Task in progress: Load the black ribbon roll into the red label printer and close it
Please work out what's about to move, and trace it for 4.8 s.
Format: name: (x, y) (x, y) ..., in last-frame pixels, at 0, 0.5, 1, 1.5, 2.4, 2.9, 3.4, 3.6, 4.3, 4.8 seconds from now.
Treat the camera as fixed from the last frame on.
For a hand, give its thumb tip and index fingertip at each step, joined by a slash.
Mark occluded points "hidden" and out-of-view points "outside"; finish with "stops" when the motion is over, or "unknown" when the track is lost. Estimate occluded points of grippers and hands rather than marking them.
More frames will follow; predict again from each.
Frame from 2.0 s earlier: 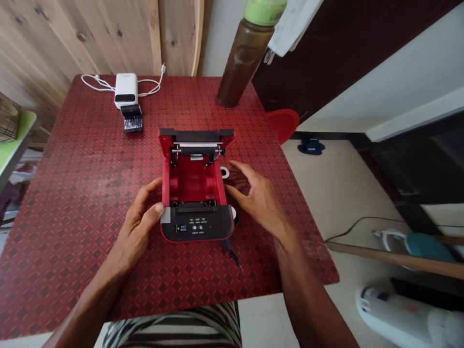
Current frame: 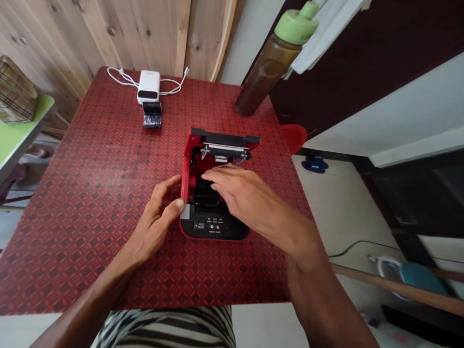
red and black label printer: (215, 189) (216, 189) (216, 195) (214, 195) (214, 195) (216, 199) (217, 191) stops
black ribbon roll with white core: (206, 189) (208, 190) (210, 204) hidden hidden (210, 193) (210, 193) (210, 193) (210, 193) (200, 189)
left hand: (183, 196)/(184, 178) (173, 180)/(178, 171) (191, 152)/(187, 162) (198, 188)/(191, 167) (191, 204)/(189, 174) (192, 203)/(192, 172) (193, 208)/(189, 177) (193, 212)/(187, 178) (181, 206)/(180, 182) (184, 208)/(181, 182)
right hand: (213, 185)/(197, 188) (212, 200)/(207, 208) (218, 213)/(214, 223) (221, 212)/(216, 215) (232, 239)/(249, 212) (221, 237)/(237, 214) (224, 237)/(235, 214) (223, 238)/(235, 214) (214, 187)/(203, 193) (205, 184)/(196, 187)

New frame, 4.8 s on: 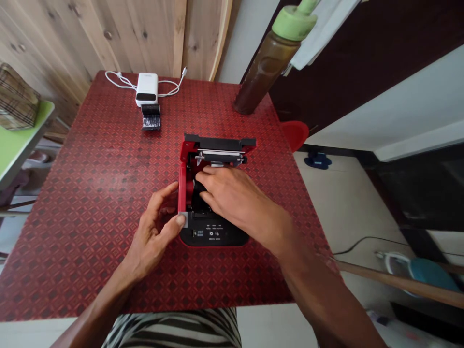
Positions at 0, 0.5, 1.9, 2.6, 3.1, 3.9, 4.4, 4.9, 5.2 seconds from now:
black ribbon roll with white core: (201, 190) (324, 194) (249, 239) stops
black ribbon roll with white core: (244, 181) (244, 181) (241, 179) (239, 207) (204, 183) stops
left hand: (185, 211)/(181, 185) (185, 210)/(181, 185) (184, 209)/(180, 184) (184, 209)/(181, 185) (184, 210)/(181, 185) (183, 211)/(181, 185) (184, 211)/(180, 184) (184, 210)/(181, 185) (173, 194)/(174, 176)
right hand: (206, 186)/(197, 189) (289, 194)/(309, 187) (233, 185)/(233, 176) (241, 220)/(225, 203) (218, 188)/(204, 187) (222, 191)/(205, 192) (217, 184)/(204, 192) (205, 214)/(192, 214) (210, 205)/(204, 213)

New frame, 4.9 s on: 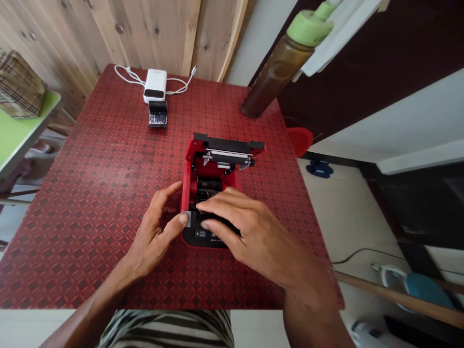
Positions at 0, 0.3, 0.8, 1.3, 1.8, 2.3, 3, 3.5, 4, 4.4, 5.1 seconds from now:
black ribbon roll with white core: (210, 186) (210, 186) (213, 191) hidden hidden hidden (211, 190) (205, 190) (203, 184) (209, 186) (301, 193)
left hand: (188, 209)/(185, 184) (178, 193)/(178, 174) (206, 129)/(200, 152) (203, 201)/(192, 171) (200, 200)/(193, 172) (194, 212)/(191, 185) (194, 211)/(188, 185) stops
right hand: (209, 215)/(195, 214) (214, 206)/(208, 214) (228, 230)/(212, 226) (231, 227)/(221, 223) (225, 226)/(221, 211) (237, 241)/(255, 215) (233, 237)/(256, 207) (212, 194)/(201, 194) (208, 183)/(198, 180) (213, 188)/(203, 187) (284, 183)/(287, 185)

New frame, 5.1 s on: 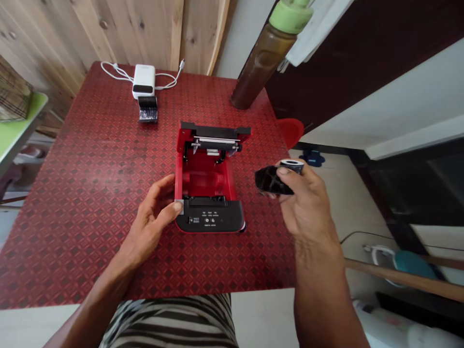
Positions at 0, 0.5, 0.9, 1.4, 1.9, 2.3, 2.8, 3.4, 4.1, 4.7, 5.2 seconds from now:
black ribbon roll with white core: (243, 226) (243, 226) (243, 226) (243, 226) (243, 226) (243, 226) (243, 226) (243, 224) (298, 273) (196, 178) (194, 179)
black ribbon roll with white core: (289, 175) (258, 146) (234, 168) (238, 167) (239, 174) stops
right hand: (272, 168)/(276, 170) (250, 147)/(258, 141) (218, 169)/(227, 165) (228, 167)/(236, 162) (227, 175)/(234, 172) (225, 179)/(231, 169) (243, 193)/(246, 175) (233, 228)/(229, 212) (274, 271)/(247, 227) (204, 181)/(195, 182) (203, 180)/(194, 183)

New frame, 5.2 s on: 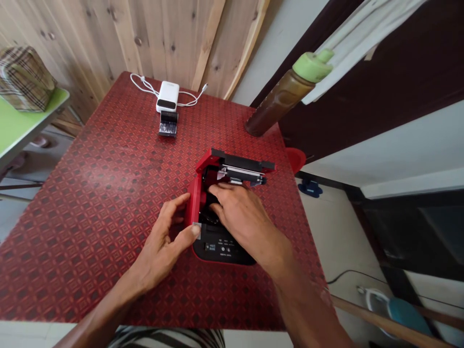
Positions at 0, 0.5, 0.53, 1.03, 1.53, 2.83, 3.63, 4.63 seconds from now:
black ribbon roll with white core: (212, 201) (217, 204) (218, 204) (227, 204) (229, 207) hidden hidden hidden
left hand: (199, 222)/(194, 196) (200, 222)/(195, 197) (200, 222)/(196, 197) (200, 220)/(195, 197) (209, 134)/(215, 148) (206, 214)/(200, 181) (198, 222)/(198, 187) (199, 219)/(201, 185)
right hand: (216, 201)/(206, 202) (219, 216)/(206, 210) (218, 218)/(207, 212) (225, 215)/(217, 229) (242, 242)/(230, 240) (260, 242)/(268, 232) (269, 250)/(243, 239) (264, 251)/(244, 239)

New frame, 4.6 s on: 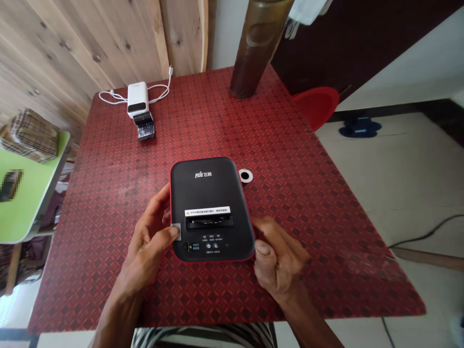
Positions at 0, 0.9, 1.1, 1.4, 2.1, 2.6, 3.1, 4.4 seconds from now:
black ribbon roll with white core: hidden (202, 202) (199, 196) (198, 198) (217, 204) (257, 224) (254, 235) hidden
black ribbon roll with white core: (245, 177) (245, 177) (245, 177) (245, 177) (245, 177) (245, 177) (245, 177) (234, 215)
right hand: (260, 239)/(239, 228) (216, 197)/(210, 201) (205, 191)/(202, 198) (202, 185)/(195, 189) (219, 207)/(215, 204) (255, 226)/(255, 222) (257, 249)/(251, 223) (238, 223)/(225, 204)

